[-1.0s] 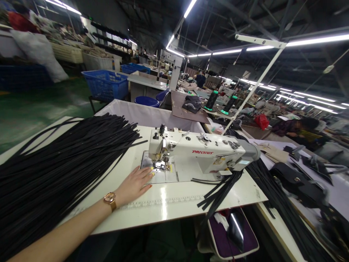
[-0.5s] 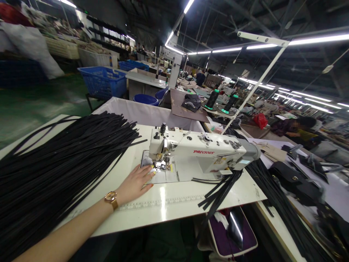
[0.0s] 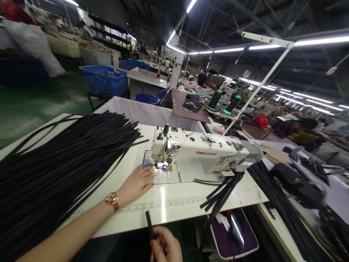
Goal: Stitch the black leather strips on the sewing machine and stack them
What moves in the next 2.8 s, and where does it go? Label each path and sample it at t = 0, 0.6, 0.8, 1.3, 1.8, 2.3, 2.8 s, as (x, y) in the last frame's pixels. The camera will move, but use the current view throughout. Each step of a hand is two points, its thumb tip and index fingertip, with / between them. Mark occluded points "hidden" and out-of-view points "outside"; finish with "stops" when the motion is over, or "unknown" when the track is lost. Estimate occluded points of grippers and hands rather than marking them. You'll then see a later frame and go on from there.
black leather strip: (151, 227) (157, 197) (157, 197) (157, 197) (157, 193) (156, 179) (157, 173)
left hand: (153, 183)/(157, 175) (151, 179)/(156, 173) (151, 180)/(156, 173) (151, 180)/(156, 173) (151, 180)/(156, 173) (150, 155)/(156, 153) unknown
right hand: (152, 239)/(150, 232) (158, 180)/(153, 177) (157, 179)/(152, 179) (157, 180)/(153, 180) (158, 184)/(154, 186) (159, 193)/(151, 187) (156, 179)/(151, 183)

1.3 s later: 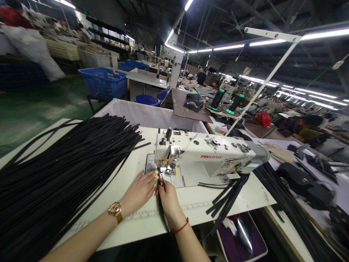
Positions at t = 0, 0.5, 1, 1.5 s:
black leather strip: (161, 205) (161, 201) (160, 186) (161, 180)
left hand: (155, 186)/(159, 179) (155, 187)/(160, 179) (152, 160)/(159, 158) unknown
right hand: (161, 187)/(156, 187) (162, 191)/(157, 193) (163, 200)/(154, 195) (160, 187)/(154, 190)

